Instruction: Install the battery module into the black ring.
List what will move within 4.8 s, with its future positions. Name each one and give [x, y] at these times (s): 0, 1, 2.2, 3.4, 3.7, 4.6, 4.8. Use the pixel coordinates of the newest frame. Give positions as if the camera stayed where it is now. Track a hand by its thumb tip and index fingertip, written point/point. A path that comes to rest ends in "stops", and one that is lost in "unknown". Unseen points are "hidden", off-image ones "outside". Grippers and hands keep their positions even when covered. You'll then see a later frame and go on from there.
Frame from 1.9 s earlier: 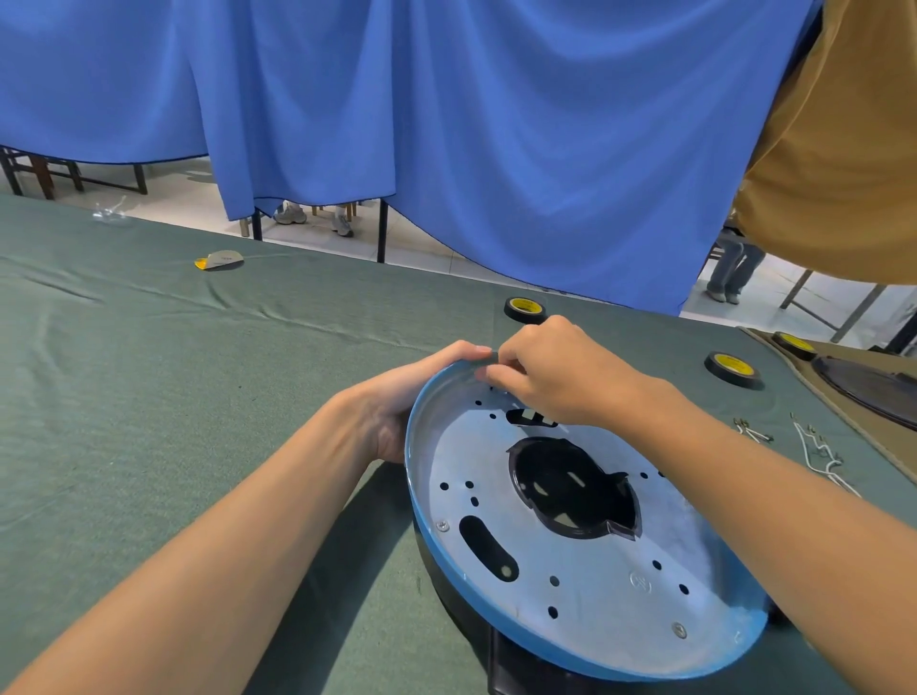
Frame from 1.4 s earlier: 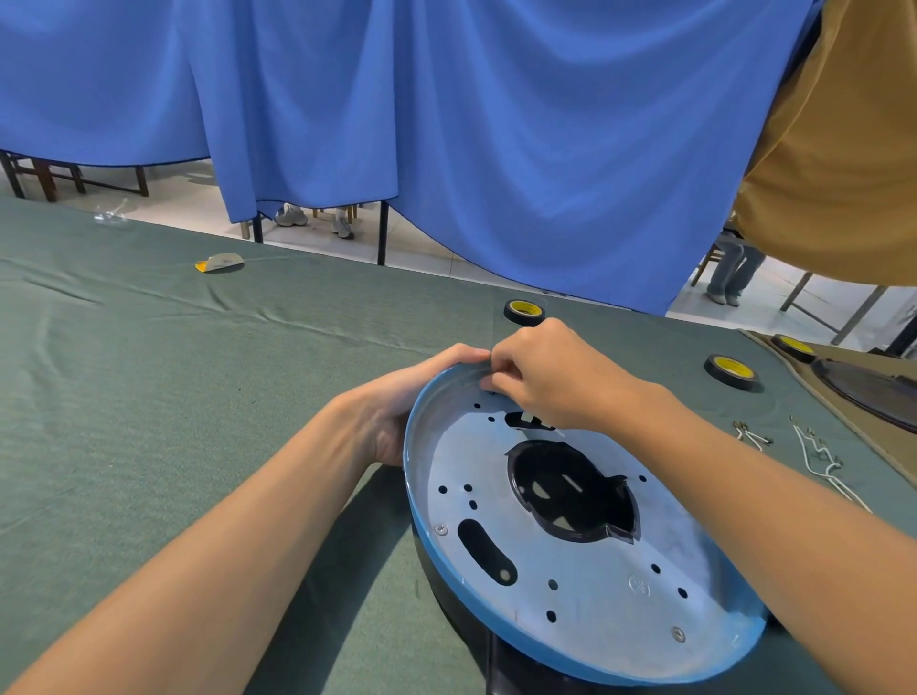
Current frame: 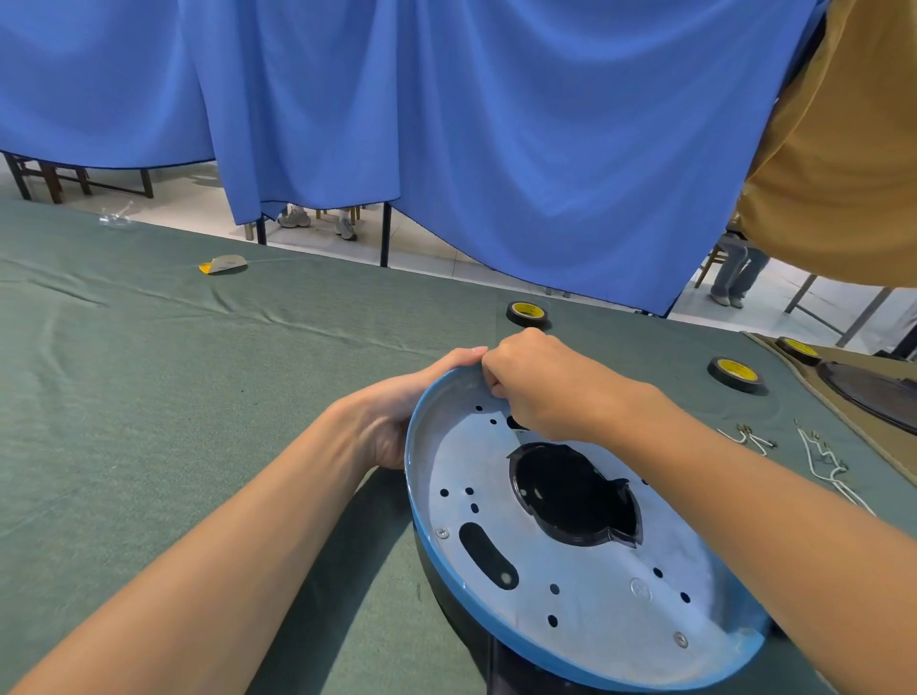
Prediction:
right hand: [510, 384]/[513, 393] [485, 383]/[495, 383] [498, 393]/[494, 390] [495, 381]/[490, 396] [504, 378]/[492, 395] [520, 375]/[500, 402] [500, 383]/[494, 394]

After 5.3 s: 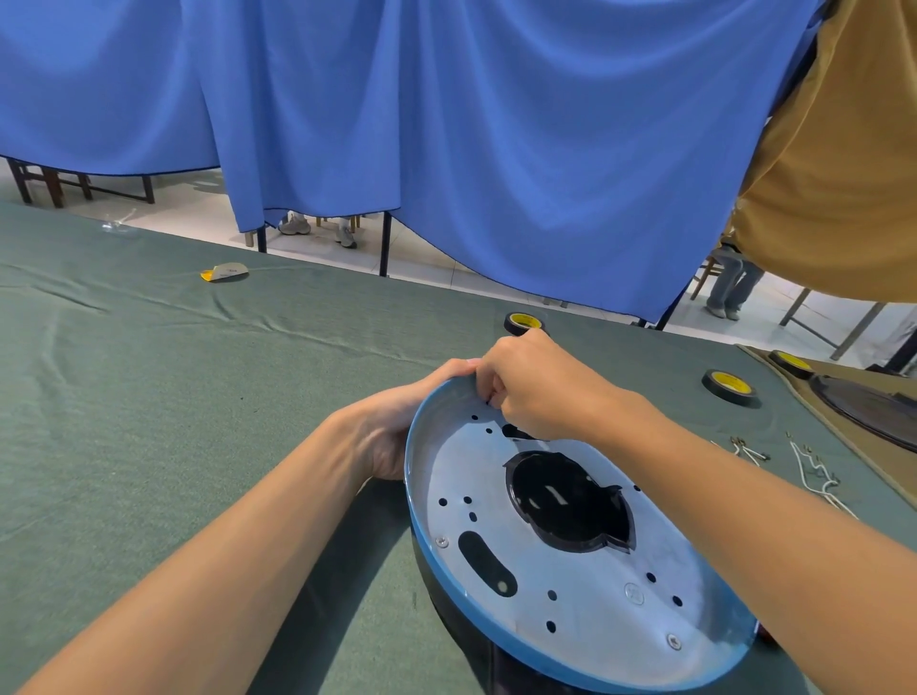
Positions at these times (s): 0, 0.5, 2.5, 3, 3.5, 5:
round blue metal housing with black base: [579, 532] [578, 532] [542, 506] [538, 503] [534, 499] [564, 545]
yellow-handled screwdriver: hidden hidden hidden [675, 513] [682, 365] [550, 331]
small silver screw: hidden [492, 400] [480, 423] stops
left hand: [492, 370]/[504, 430] [482, 378]/[496, 434] [469, 370]/[471, 418] unknown
right hand: [515, 393]/[494, 406] [512, 390]/[483, 403] [623, 342]/[650, 392] [658, 483]/[675, 482] [678, 365]/[673, 374] [545, 312]/[575, 278]

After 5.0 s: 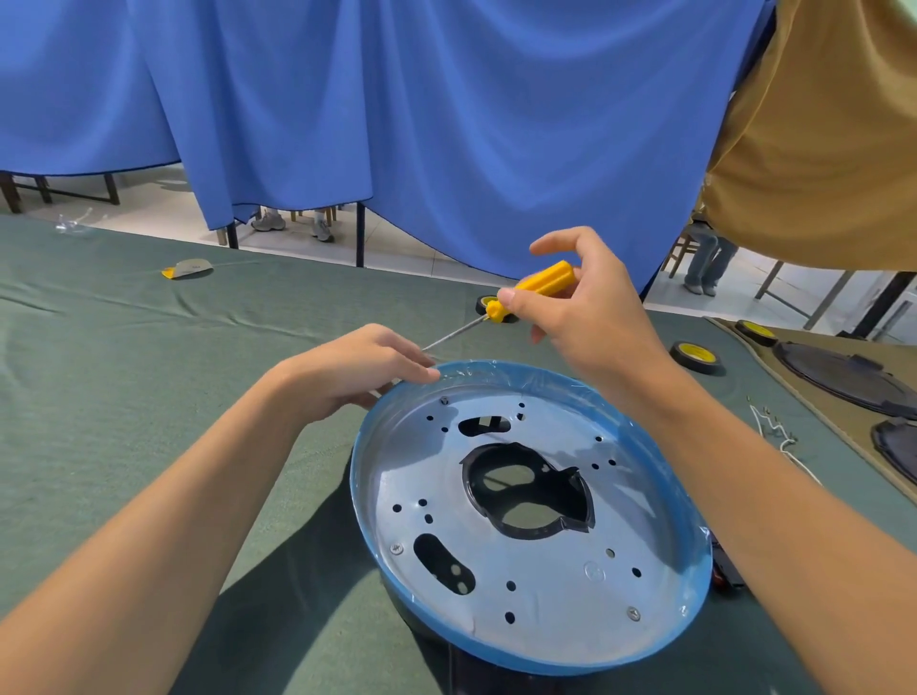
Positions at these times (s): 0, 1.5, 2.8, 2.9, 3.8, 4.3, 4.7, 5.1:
yellow-handled screwdriver: [504, 307] [462, 332] [454, 326] [450, 323] [462, 330] [459, 330] [456, 328] [451, 326]
left hand: [436, 373]/[445, 379] [444, 376]/[457, 369] [463, 374]/[452, 380] [460, 375]/[437, 392] [447, 397]/[450, 399] stops
right hand: [498, 288]/[526, 253] [444, 314]/[452, 297] [434, 320]/[441, 307] [440, 310]/[446, 308] [460, 324]/[456, 324] [473, 315]/[451, 328] [447, 304]/[470, 327] [453, 326]/[441, 305]

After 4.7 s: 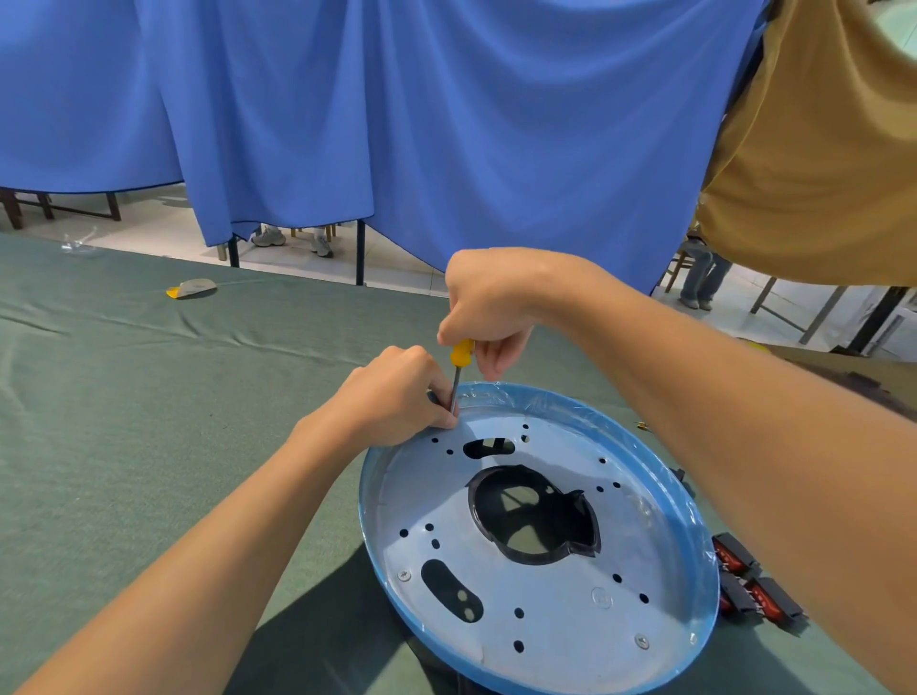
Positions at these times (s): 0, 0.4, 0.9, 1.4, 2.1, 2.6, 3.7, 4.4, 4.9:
left hand: [453, 418]/[455, 420] [454, 419]/[451, 422] [471, 407]/[458, 407] [470, 411]/[455, 417] [473, 403]/[452, 408] [469, 404]/[448, 410] [465, 394]/[459, 391] [464, 393]/[458, 399] [473, 400]/[465, 394]
right hand: [452, 328]/[475, 350] [459, 349]/[447, 329] [446, 309]/[475, 336] [465, 309]/[481, 333] [452, 304]/[466, 311] [440, 306]/[464, 316] [434, 321]/[462, 324] [431, 334]/[448, 318] [440, 362]/[462, 357]

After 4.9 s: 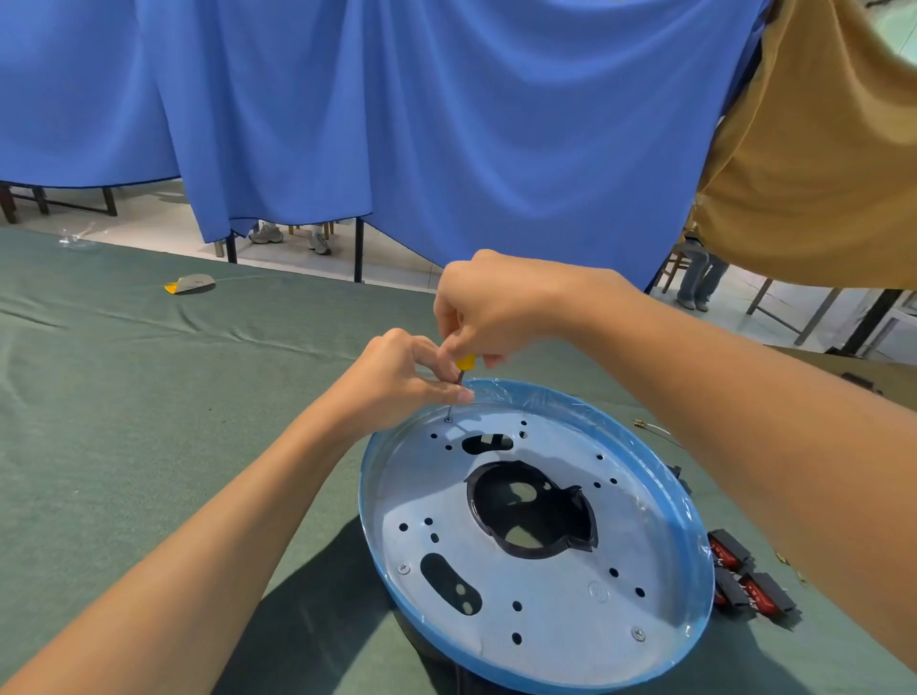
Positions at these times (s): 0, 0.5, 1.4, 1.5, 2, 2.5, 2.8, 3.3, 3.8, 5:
left hand: [472, 397]/[464, 391] [470, 395]/[462, 393] [469, 398]/[459, 406] [468, 399]/[459, 410] [472, 399]/[434, 422] [470, 400]/[455, 420] [469, 401]/[463, 401] stops
right hand: [440, 359]/[462, 354] [446, 359]/[483, 357] [439, 360]/[460, 348] [443, 355]/[474, 352] [453, 345]/[466, 340] [456, 342]/[465, 336] [456, 316]/[479, 335] [448, 318]/[477, 332] [452, 319]/[478, 333] [441, 301]/[472, 309]

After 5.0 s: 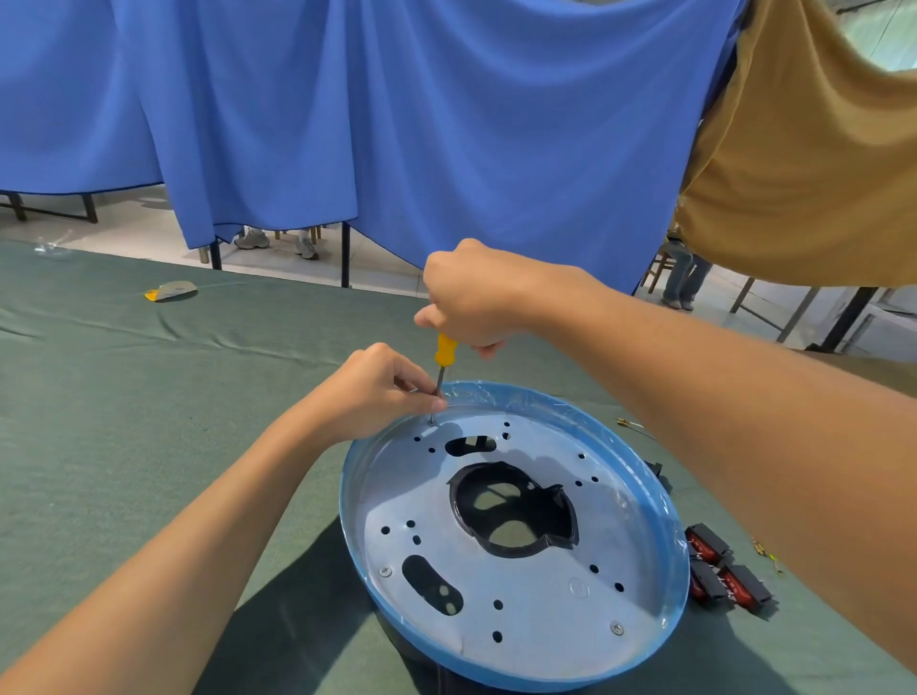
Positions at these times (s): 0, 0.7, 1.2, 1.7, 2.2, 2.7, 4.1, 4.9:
yellow-handled screwdriver: [446, 351] [440, 351] [435, 352] [449, 351] [442, 355] [431, 361] [453, 377] [438, 385]
left hand: [447, 403]/[445, 405] [444, 385]/[447, 380] [449, 395]/[446, 398] [450, 396]/[448, 409] [460, 391]/[455, 383] [447, 393]/[451, 399] [430, 379]/[425, 399] [429, 377]/[432, 401]
right hand: [422, 305]/[453, 313] [429, 323]/[443, 319] [427, 335]/[431, 329] [449, 302]/[465, 326] [448, 336]/[438, 341] [426, 314]/[432, 320] [451, 364]/[476, 372] [429, 369]/[453, 355]

